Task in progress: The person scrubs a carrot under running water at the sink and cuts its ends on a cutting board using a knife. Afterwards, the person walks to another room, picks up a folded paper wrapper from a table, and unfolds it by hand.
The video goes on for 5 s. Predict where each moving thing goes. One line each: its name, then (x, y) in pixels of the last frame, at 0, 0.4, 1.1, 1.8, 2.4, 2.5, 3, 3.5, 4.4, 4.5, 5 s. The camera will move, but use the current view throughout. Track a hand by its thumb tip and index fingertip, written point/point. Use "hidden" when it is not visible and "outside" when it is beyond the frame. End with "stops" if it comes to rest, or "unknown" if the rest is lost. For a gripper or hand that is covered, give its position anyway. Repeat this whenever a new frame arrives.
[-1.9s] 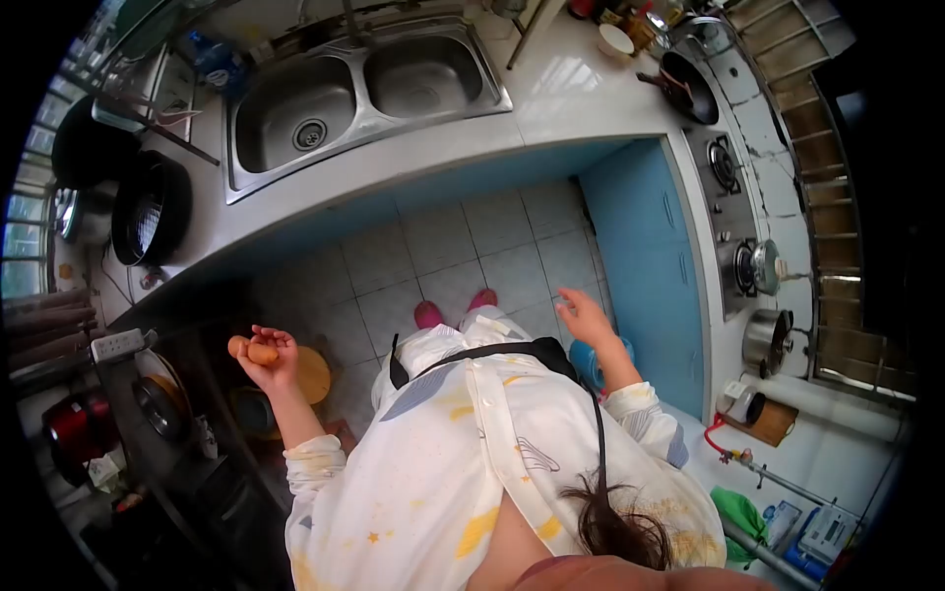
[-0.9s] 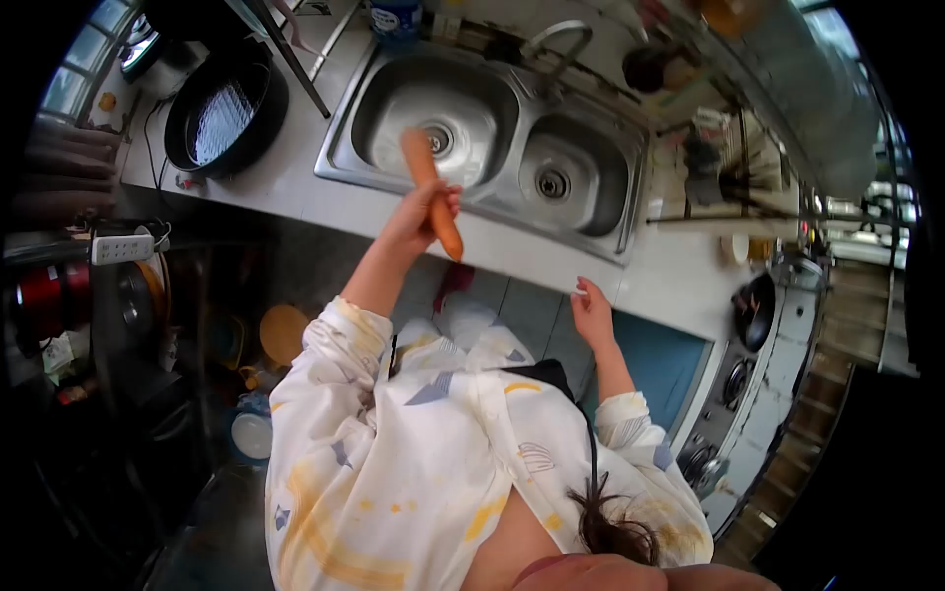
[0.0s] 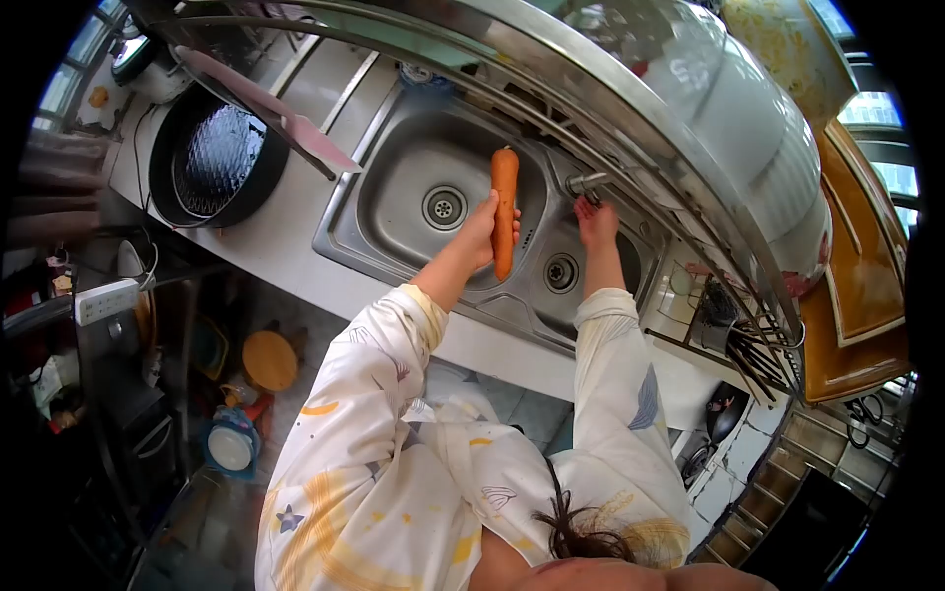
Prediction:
orange carrot: (503, 211) (520, 207) (524, 229) (515, 220) (524, 216) (529, 218) (479, 182) (513, 198) (529, 212) (529, 215) (534, 208)
left hand: (493, 191)/(510, 203) (509, 188)/(525, 199) (521, 197)/(534, 223) (510, 203)/(499, 193) (554, 174)/(529, 165) (557, 184)/(536, 173) (453, 135)/(452, 145) (511, 179)/(515, 186) (527, 176)/(535, 186) (516, 166)/(527, 182) (523, 163)/(535, 178)
right hand: (602, 196)/(588, 192) (598, 200)/(590, 193) (533, 172)/(526, 186) (533, 175)/(522, 181) (535, 189)/(536, 179) (553, 188)/(521, 185) (517, 211)/(518, 218) (531, 209)/(511, 232) (546, 226)/(522, 244) stops

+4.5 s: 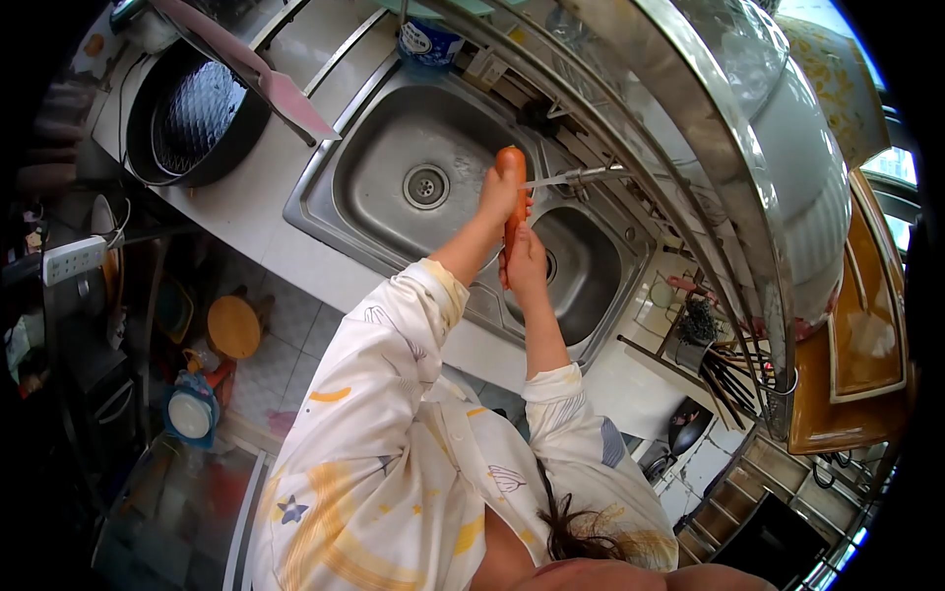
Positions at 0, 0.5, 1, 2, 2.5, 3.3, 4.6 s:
orange carrot: (514, 207) (521, 200) (510, 198) (499, 179) (475, 150) (468, 168) (505, 186)
left hand: (508, 154)/(517, 171) (516, 151)/(526, 168) (512, 156)/(503, 153) (468, 147)/(508, 169) (464, 109)/(454, 119) (445, 135)/(444, 144) (519, 154)/(508, 152)
right hand: (527, 222)/(503, 238) (524, 221)/(506, 237) (527, 151)/(497, 176) (499, 191)/(492, 217) (495, 162)/(508, 159) (507, 178)/(520, 179) (487, 202)/(493, 204)

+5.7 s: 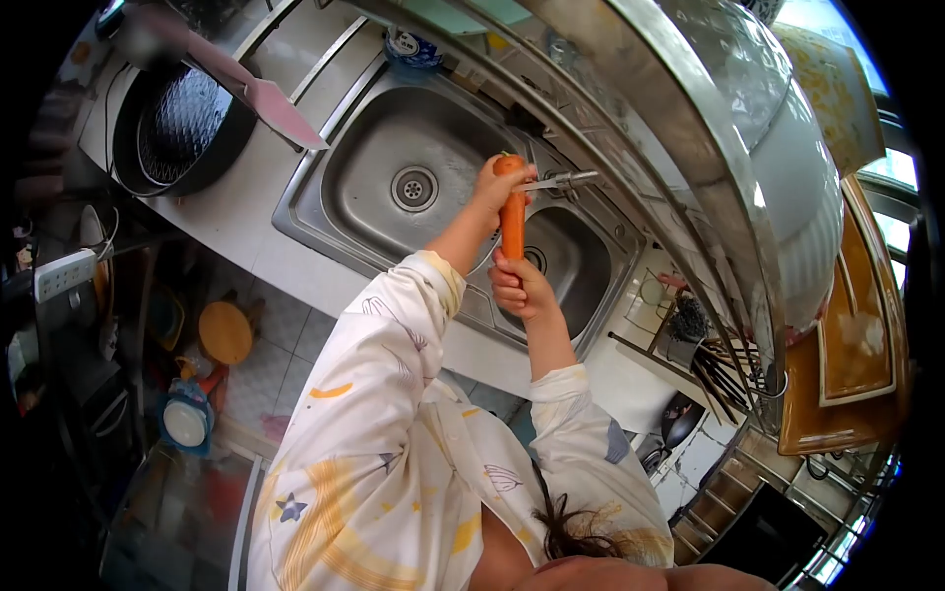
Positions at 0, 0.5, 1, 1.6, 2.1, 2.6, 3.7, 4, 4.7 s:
orange carrot: (511, 219) (515, 227) (514, 217) (516, 212) (513, 210) (506, 216) (503, 216) (508, 191) (514, 172)
left hand: (529, 169)/(515, 162) (528, 166)/(522, 171) (511, 152)/(506, 158) (511, 166)/(506, 172) (536, 176)/(532, 179) (516, 161)/(507, 160) (507, 148)/(515, 163) (507, 170)/(513, 186) (498, 147)/(517, 155)
right hand: (500, 259)/(504, 262) (496, 265)/(504, 267) (517, 242)/(527, 238) (513, 237)/(521, 233) (504, 258)/(503, 257) (497, 270)/(506, 264) (487, 267)/(497, 262) (487, 222)/(494, 221) (564, 199)/(575, 183)

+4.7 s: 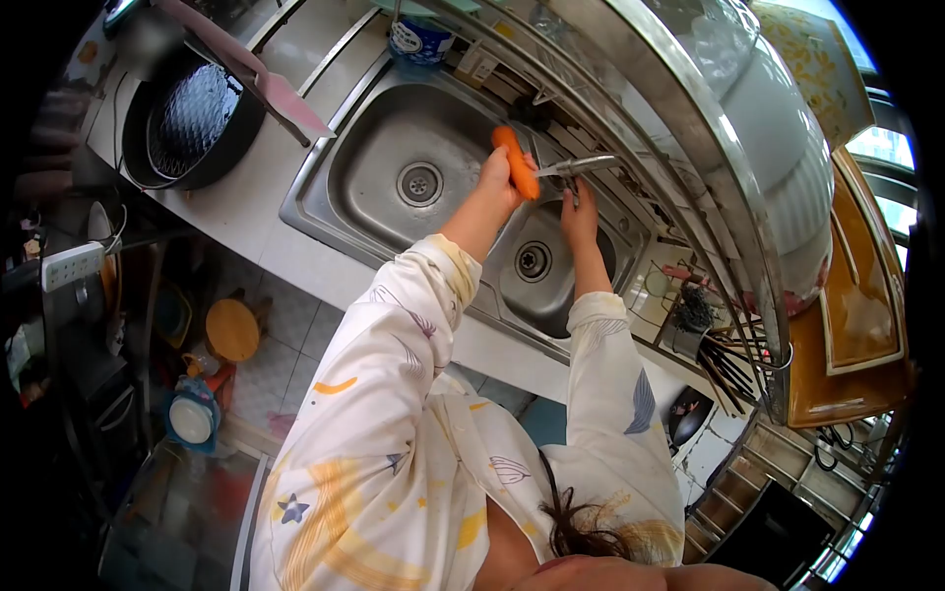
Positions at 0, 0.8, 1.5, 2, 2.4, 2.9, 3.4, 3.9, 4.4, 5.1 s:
orange carrot: (517, 164) (446, 209) (438, 233) (412, 229) (448, 228) (480, 214) (492, 212) (499, 232) (497, 212) (495, 217)
steel wool scrubber: (694, 310) (694, 310) (689, 323) (654, 287) (566, 215) (558, 200) (515, 187) (537, 172) (508, 185) hidden
left hand: (501, 140)/(520, 147) (431, 197)/(446, 192) (432, 217)/(446, 228) (406, 213)/(421, 222) (439, 210)/(457, 222) (472, 195)/(489, 211) (493, 193)/(503, 199) (498, 211)/(508, 228) (499, 191)/(506, 207) (492, 192)/(503, 207)
right hand: (567, 191)/(578, 175) (546, 232)/(574, 217) (692, 322)/(705, 333) (673, 300)/(676, 294) (599, 198)/(578, 196) (588, 184)/(579, 180) (532, 192)/(528, 186) (526, 194)/(530, 171) (518, 191)/(521, 172) (523, 184)/(522, 169)

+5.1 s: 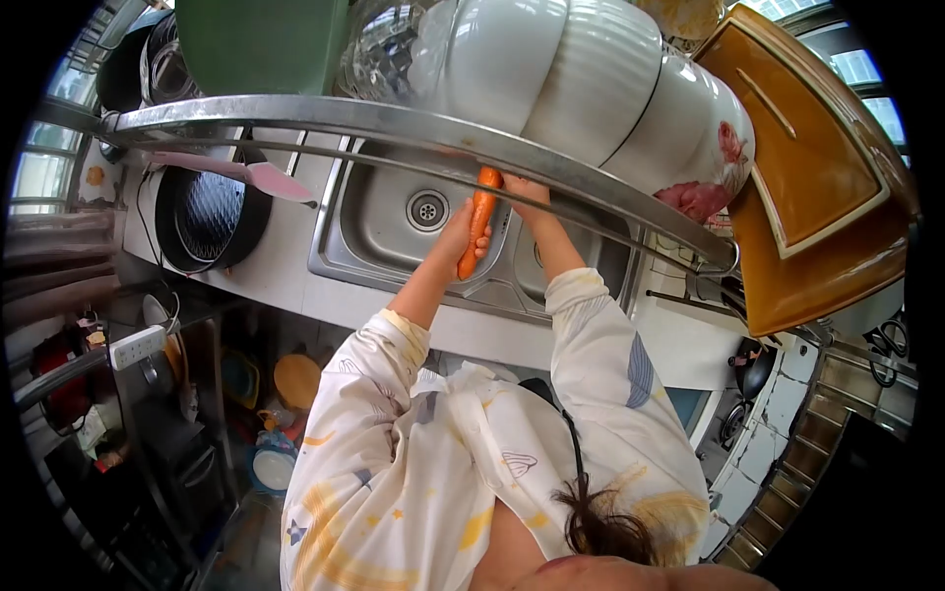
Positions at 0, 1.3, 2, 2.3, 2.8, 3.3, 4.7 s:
steel wool scrubber: hidden (513, 170) (496, 185) (493, 183) (488, 181) (478, 172) (465, 201)
left hand: (467, 200)/(483, 210) (464, 207)/(479, 221) (464, 212)/(477, 232) (463, 211)/(475, 220) (458, 209)/(480, 222) (467, 210)/(481, 227) (466, 201)/(473, 209)
right hand: (498, 184)/(493, 171) (498, 175)/(498, 165) (494, 189)/(499, 179) (492, 180)/(497, 172) (471, 194)/(474, 188) (481, 184)/(479, 172) (480, 194)/(477, 181)

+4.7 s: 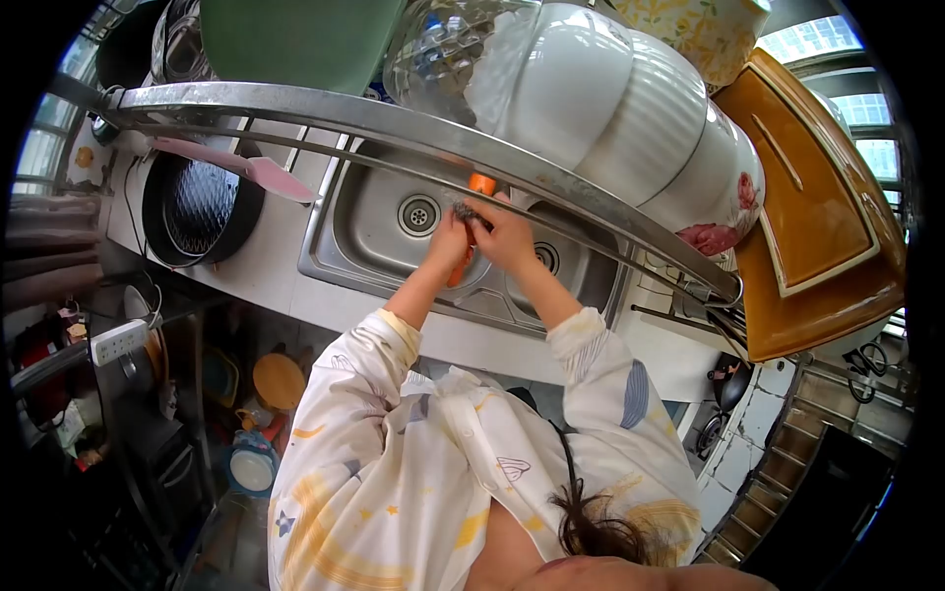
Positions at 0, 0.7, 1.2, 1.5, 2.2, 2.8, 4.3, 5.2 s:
steel wool scrubber: (467, 211) (469, 213) (510, 177) (497, 197) (507, 193) (506, 196) (507, 187) (505, 185)
left hand: (467, 211)/(472, 219) (460, 206)/(474, 226) (465, 208)/(481, 234) (461, 215)/(476, 224) (465, 219)/(480, 232) stops
right hand: (483, 205)/(481, 192) (475, 216)/(473, 201) (492, 188)/(494, 181) (486, 206)/(486, 190) (494, 203)/(491, 188) (496, 197)/(495, 185) (502, 206)/(505, 194) (498, 208)/(501, 193)

